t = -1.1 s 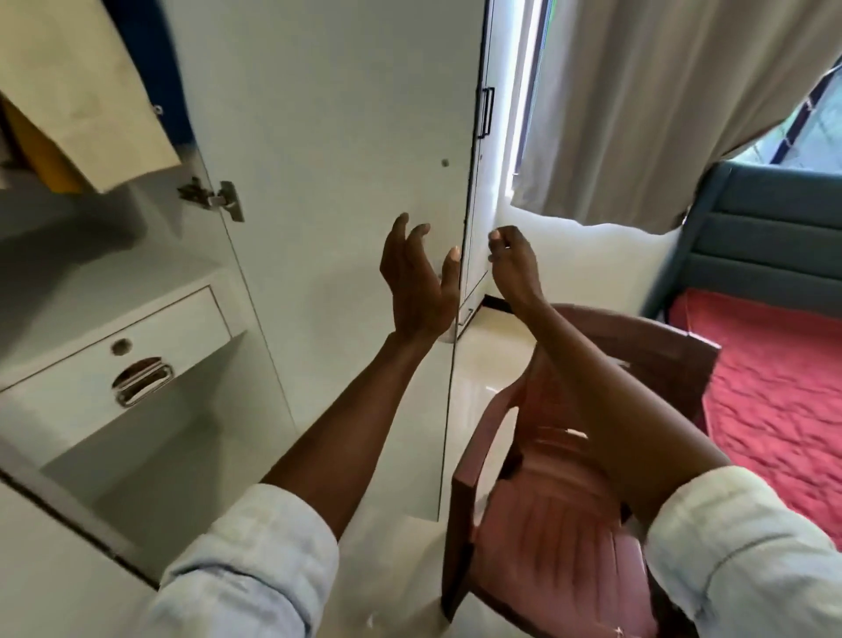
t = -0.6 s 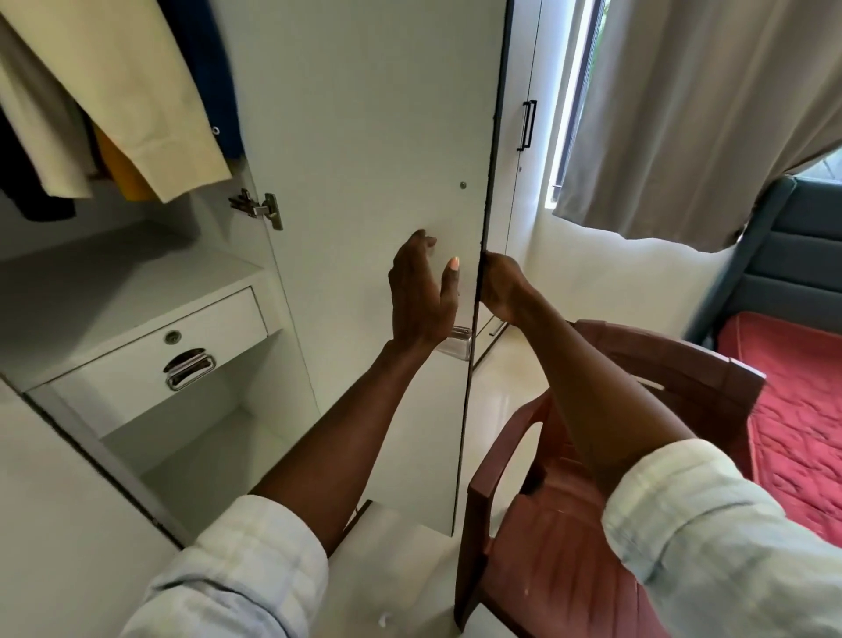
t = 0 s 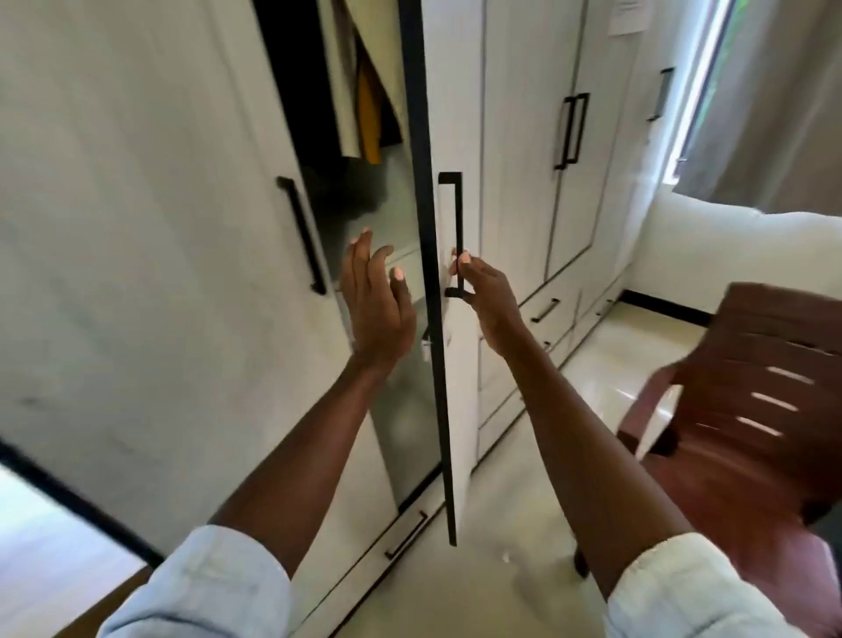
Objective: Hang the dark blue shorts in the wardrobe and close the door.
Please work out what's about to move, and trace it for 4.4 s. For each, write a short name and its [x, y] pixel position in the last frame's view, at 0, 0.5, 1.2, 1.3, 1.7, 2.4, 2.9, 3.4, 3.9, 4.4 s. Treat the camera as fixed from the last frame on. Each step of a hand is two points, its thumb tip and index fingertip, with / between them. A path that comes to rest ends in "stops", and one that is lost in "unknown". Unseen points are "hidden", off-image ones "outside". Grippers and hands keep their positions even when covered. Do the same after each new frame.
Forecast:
light wood-grain wardrobe door with black handle: [447, 243] [417, 240] [418, 240] [434, 409] [434, 409] [434, 409] [434, 409] [434, 409] hidden hidden
brown plastic armchair: [737, 454] [737, 454] [737, 454] [737, 454] [737, 454] [801, 435] [784, 419] [780, 384] [786, 327] [797, 278]
left hand: [391, 269]/[388, 247] [294, 243]/[280, 205] [293, 255]/[283, 209] [312, 268]/[297, 226] [534, 478]/[539, 441] [712, 487]/[692, 494] [651, 415]/[643, 441] [653, 392]/[643, 417] [678, 340]/[669, 358] [703, 292]/[699, 306]
right hand: [459, 260]/[445, 277] [371, 248]/[368, 268] [349, 253]/[357, 266] [375, 277]/[390, 271] [596, 496]/[593, 474] outside outside outside outside outside

